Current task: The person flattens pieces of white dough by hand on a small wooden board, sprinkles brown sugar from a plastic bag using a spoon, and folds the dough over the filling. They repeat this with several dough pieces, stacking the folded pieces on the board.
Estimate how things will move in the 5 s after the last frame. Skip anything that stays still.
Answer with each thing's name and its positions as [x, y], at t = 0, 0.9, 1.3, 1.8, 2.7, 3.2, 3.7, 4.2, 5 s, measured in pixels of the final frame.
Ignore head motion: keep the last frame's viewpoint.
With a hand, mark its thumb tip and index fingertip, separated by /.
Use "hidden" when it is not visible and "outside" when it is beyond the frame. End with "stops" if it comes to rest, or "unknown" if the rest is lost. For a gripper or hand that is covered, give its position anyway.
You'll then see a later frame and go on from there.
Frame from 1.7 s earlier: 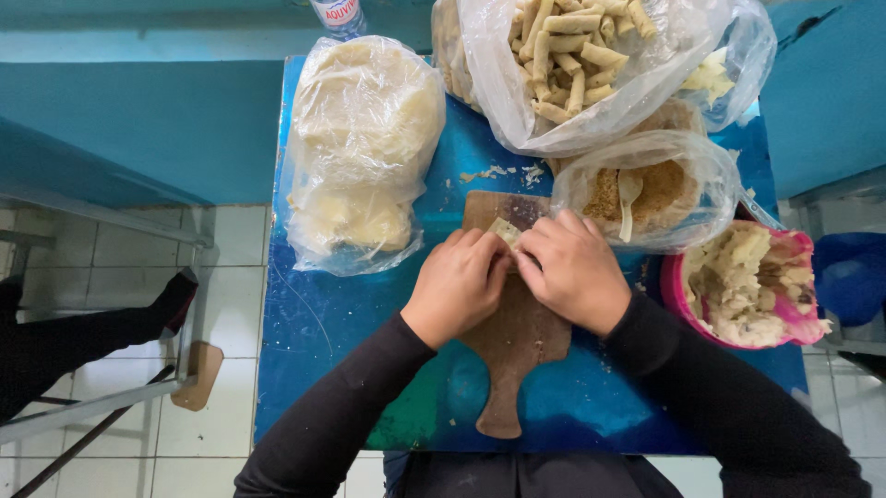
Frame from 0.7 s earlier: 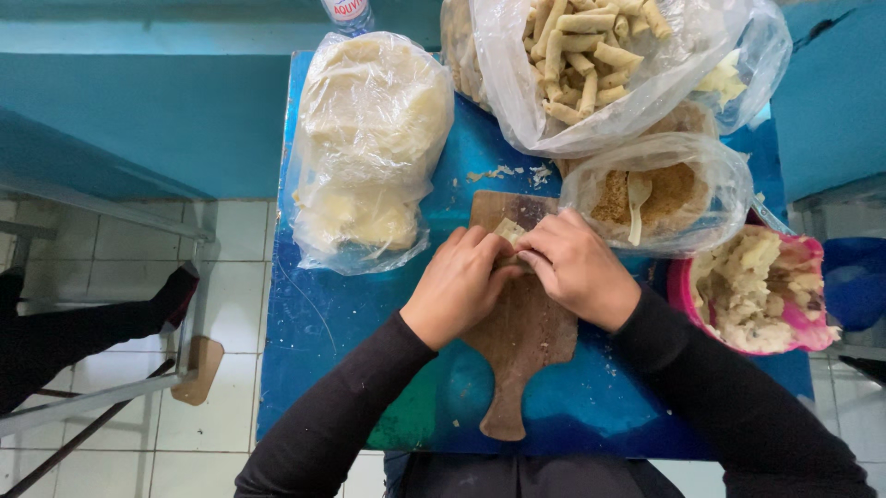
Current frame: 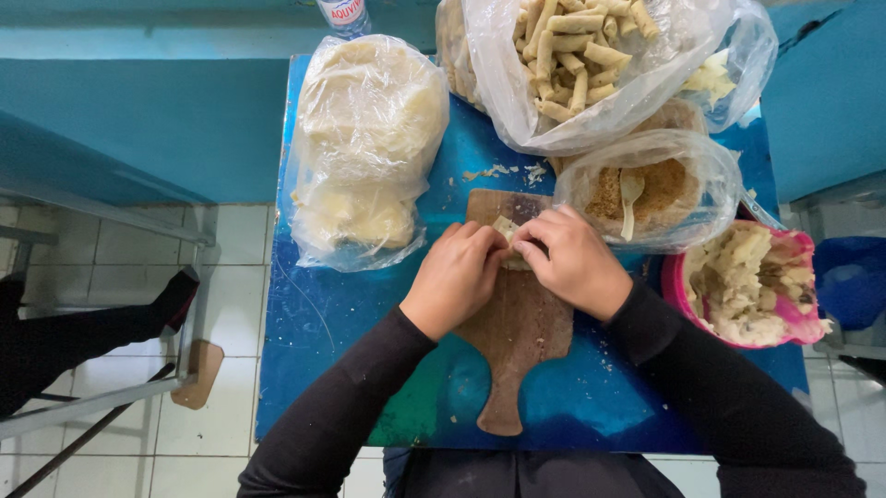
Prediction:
thin pale dough wrapper: [507, 234] [508, 234] [504, 239] [506, 236] [505, 231] [499, 219] [521, 239] outside hidden
thin pale dough wrapper: [516, 264] [516, 264] [516, 264] [516, 264] [516, 264] [516, 264] [516, 264] [516, 264] [525, 244]
white plastic spoon: [629, 201] [629, 201] [629, 201] [629, 201] [629, 201] [629, 201] [629, 201] [629, 201] [670, 179]
left hand: [503, 253]/[498, 249] [500, 260]/[499, 250] [500, 267]/[499, 248] [494, 245]/[492, 241] [494, 248]/[495, 237] [486, 243]/[493, 217] [522, 249]/[525, 223] [557, 29]/outside [502, 238]/[489, 234]
right hand: [521, 246]/[522, 243] [526, 253]/[521, 247] [524, 249]/[521, 246] [522, 241]/[525, 237] [517, 239]/[518, 235] [531, 239]/[506, 218] [548, 243]/[540, 217] [638, 232]/[615, 208] [695, 158]/[688, 161]

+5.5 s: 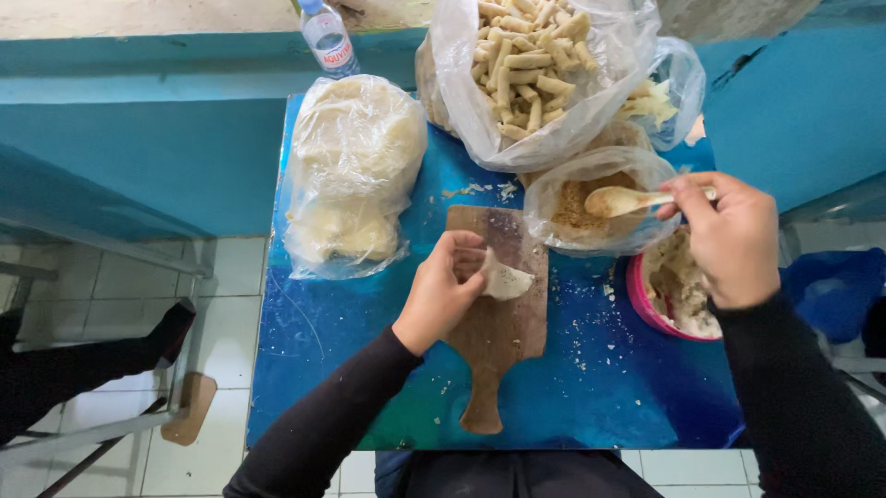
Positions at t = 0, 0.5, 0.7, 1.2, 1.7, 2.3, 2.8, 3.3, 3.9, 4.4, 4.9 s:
thin pale dough wrapper: [504, 279] [491, 285] [487, 286] [487, 285] [489, 286] [480, 286] [480, 283] [480, 276] stops
white plastic spoon: [634, 201] [524, 269] [511, 278] [562, 239] [595, 210] stops
left hand: [487, 269]/[479, 239] [471, 286]/[464, 240] [467, 282]/[455, 242] [462, 297]/[452, 291] [474, 290]/[470, 271] [473, 297]/[481, 269] [469, 307]/[479, 296] [482, 294]/[476, 291] [468, 296]/[476, 285] [477, 283]/[472, 281] [465, 287]/[475, 277]
right hand: [675, 182]/[660, 188] [551, 261]/[542, 257] [536, 289]/[531, 278] [591, 276]/[580, 270] [530, 286]/[532, 270] [508, 288]/[504, 269] [505, 306]/[493, 285] [501, 289]/[502, 287] [509, 292]/[490, 279] [493, 278]/[501, 273] [494, 275]/[489, 271]

